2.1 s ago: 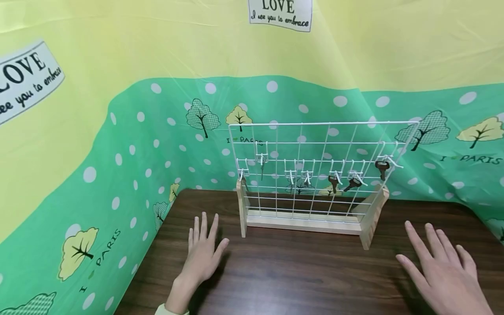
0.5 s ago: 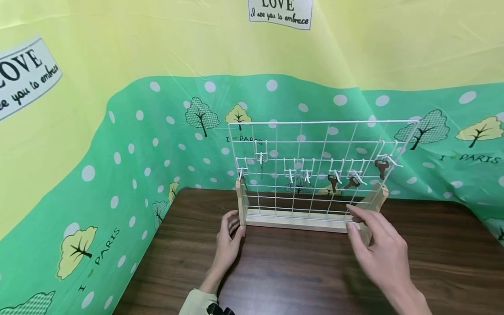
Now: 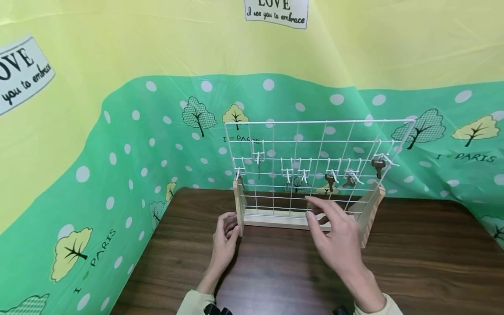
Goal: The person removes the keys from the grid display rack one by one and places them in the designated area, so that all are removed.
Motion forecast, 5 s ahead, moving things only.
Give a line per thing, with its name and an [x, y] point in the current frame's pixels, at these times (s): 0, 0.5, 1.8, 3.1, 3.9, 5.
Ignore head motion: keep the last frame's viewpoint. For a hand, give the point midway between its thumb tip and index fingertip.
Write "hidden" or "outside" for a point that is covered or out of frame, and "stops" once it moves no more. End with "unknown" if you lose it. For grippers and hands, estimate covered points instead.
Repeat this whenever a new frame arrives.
right hand: [316, 205] [293, 202] [256, 188] [246, 178] [247, 180] [242, 183]

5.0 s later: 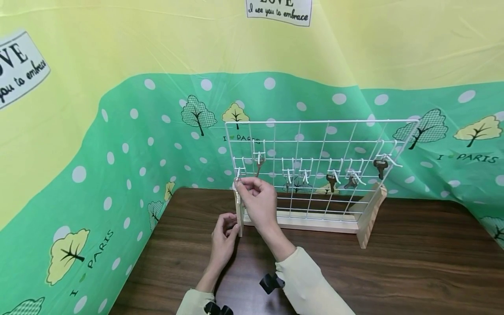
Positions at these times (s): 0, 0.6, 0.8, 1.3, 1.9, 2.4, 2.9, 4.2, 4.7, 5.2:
small silver key: [239, 189] [237, 191] [238, 194] [246, 213] [251, 229] [252, 239] [251, 248] [250, 256] [250, 260] [251, 262]
right hand: [243, 183] [243, 186] [246, 190] [254, 206] [259, 223] [260, 233] [258, 242] [258, 252] stops

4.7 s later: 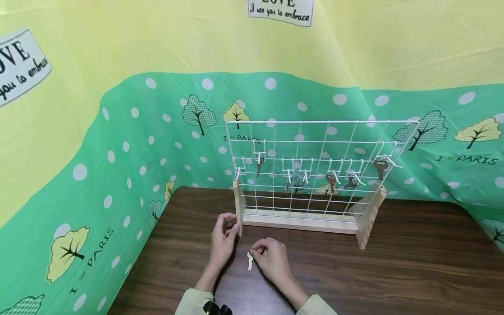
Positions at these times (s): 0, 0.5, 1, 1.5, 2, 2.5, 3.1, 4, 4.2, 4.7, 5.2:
right hand: [258, 253] [260, 253] [261, 254] [255, 256] [254, 255] [254, 255] [254, 255] [254, 251] [254, 249] [254, 241] [254, 239]

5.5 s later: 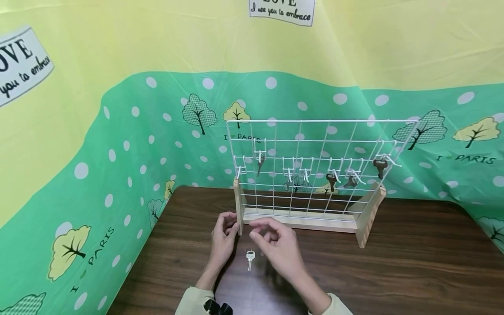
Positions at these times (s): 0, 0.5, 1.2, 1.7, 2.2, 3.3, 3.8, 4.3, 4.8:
silver key with wide blade: [261, 163] [261, 163] [261, 163] [261, 163] [261, 163] [259, 169] [260, 172] [261, 173] [261, 179]
right hand: [257, 231] [261, 213] [270, 183] [276, 166] [274, 159] [271, 159] [271, 163] [271, 166] [272, 169]

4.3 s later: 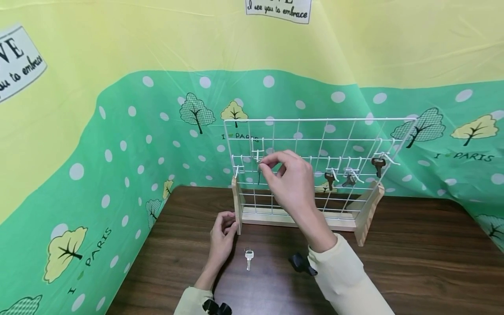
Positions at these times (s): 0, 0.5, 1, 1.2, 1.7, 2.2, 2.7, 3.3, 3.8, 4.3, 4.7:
silver key with wide blade: [259, 172] [259, 178] [258, 193] [256, 202] [256, 215] [259, 221] [264, 225] [263, 234] [264, 243] [261, 255] [262, 258]
right hand: [269, 165] [269, 168] [268, 182] [266, 192] [268, 208] [271, 214] [273, 218] [273, 225] [271, 235] [268, 247] [269, 250]

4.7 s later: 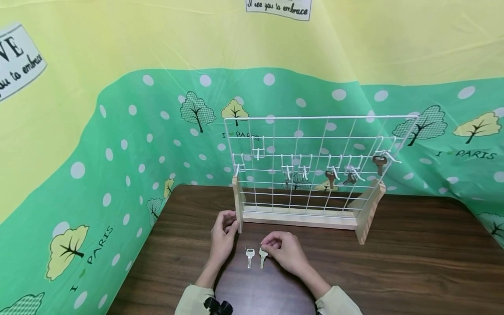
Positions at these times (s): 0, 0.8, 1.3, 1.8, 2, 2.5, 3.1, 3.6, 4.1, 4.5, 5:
right hand: [270, 249] [270, 251] [272, 256] [269, 260] [268, 261] [267, 262] [269, 259] [274, 242] [278, 230] [282, 219] [294, 200]

